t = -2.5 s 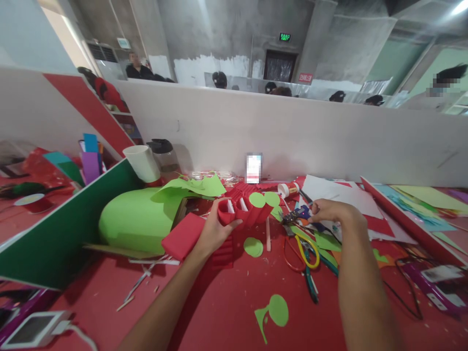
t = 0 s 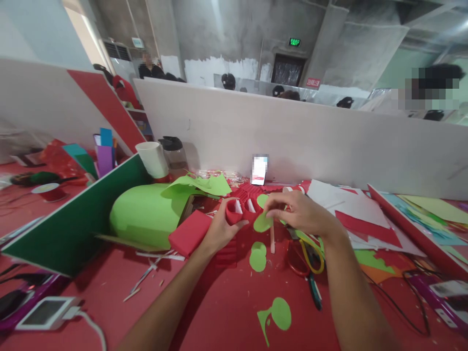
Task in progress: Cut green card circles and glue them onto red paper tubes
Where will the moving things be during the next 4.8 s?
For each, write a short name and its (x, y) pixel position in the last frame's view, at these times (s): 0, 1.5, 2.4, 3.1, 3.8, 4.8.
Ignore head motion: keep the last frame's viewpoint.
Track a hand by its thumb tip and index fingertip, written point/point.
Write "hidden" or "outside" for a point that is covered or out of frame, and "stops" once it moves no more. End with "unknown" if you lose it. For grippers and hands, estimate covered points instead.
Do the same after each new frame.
green card circle: (262, 222) (251, 205) stops
right hand: (266, 216)/(265, 218) (253, 199)/(258, 201) (252, 210)/(244, 201) (252, 205)/(246, 194) (252, 199)/(248, 194) (254, 195)/(247, 192)

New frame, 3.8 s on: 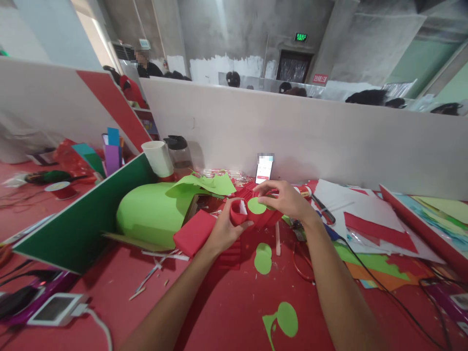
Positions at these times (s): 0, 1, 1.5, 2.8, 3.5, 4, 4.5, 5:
right hand: (258, 200)/(254, 194) (259, 196)/(252, 192) (265, 188)/(258, 187) (262, 190)/(259, 191) (268, 189)/(264, 190) (263, 197)/(254, 202) (263, 196)/(261, 204) (261, 197)/(260, 200)

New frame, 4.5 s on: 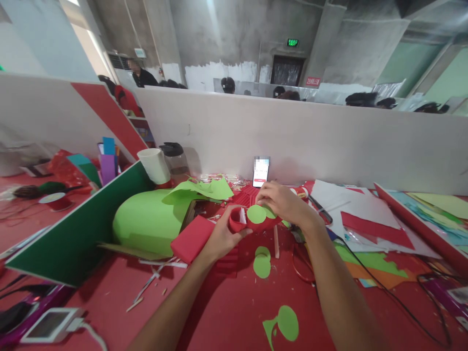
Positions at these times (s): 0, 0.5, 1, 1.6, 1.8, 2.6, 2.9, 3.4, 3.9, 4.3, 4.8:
row of red paper tubes: (255, 223) (255, 223) (257, 221) (257, 220) (257, 220) (256, 220) (256, 220) (256, 220) (261, 224) (262, 221) (268, 221)
right hand: (259, 200)/(257, 207) (256, 201)/(255, 204) (283, 202)/(277, 206) (292, 219)/(281, 226) (287, 231)/(278, 231) (285, 234)/(278, 234) (283, 234)/(283, 233) (287, 223)/(289, 217) (277, 226)/(281, 208) (281, 220)/(284, 207) (290, 221)/(289, 203)

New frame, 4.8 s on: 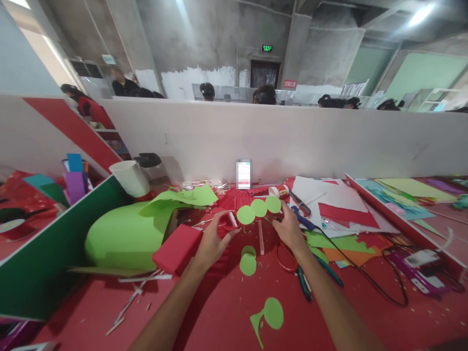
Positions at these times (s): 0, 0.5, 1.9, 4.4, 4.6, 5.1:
blue hot glue gun: (297, 214) (297, 214) (293, 212) (281, 207) (269, 194) (259, 199)
left hand: (236, 228)/(231, 214) (238, 228)/(233, 214) (237, 227)/(232, 216) (231, 231)/(224, 208) stops
right hand: (271, 218)/(269, 201) (273, 214)/(272, 200) (304, 215)/(308, 217) (276, 209)/(277, 204) (264, 199)/(267, 205) (254, 203)/(260, 207)

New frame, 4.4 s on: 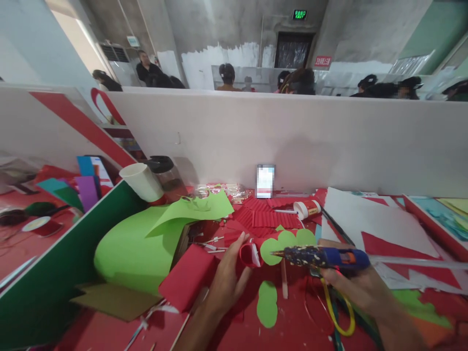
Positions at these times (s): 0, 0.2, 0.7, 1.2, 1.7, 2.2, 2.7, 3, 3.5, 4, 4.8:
blue hot glue gun: (323, 257) (311, 243) (291, 239) (291, 240) (293, 239) (293, 244) (293, 247) (291, 245) (297, 254) (291, 243) (295, 241)
row of red paper tubes: (274, 256) (272, 255) (267, 254) (266, 254) (266, 253) (265, 252) stops
right hand: (319, 263)/(316, 247) (304, 254)/(306, 259) (286, 250)/(293, 252) (284, 249)/(291, 252) (290, 247)/(293, 245) (290, 254)/(290, 242) (291, 258)/(293, 246) (288, 256)/(290, 250) (294, 265)/(295, 250) (288, 253)/(289, 249) (291, 251)/(292, 240)

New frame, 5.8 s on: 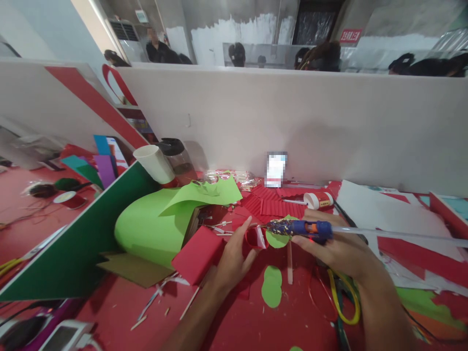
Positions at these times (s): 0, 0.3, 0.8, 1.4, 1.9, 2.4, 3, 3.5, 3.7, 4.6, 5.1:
blue hot glue gun: (300, 228) (296, 230) (292, 230) (299, 230) (288, 231) (291, 232) (287, 234) (289, 237) (290, 240) (297, 242) (300, 243)
right hand: (293, 236)/(301, 241) (288, 237)/(300, 242) (285, 239)/(292, 245) (291, 237)/(306, 243) (281, 240)/(293, 246) (282, 240)/(293, 247) (279, 242)/(290, 246) (280, 245)/(289, 247) (284, 248)/(289, 248) (292, 253)/(297, 248) (296, 253)/(296, 242)

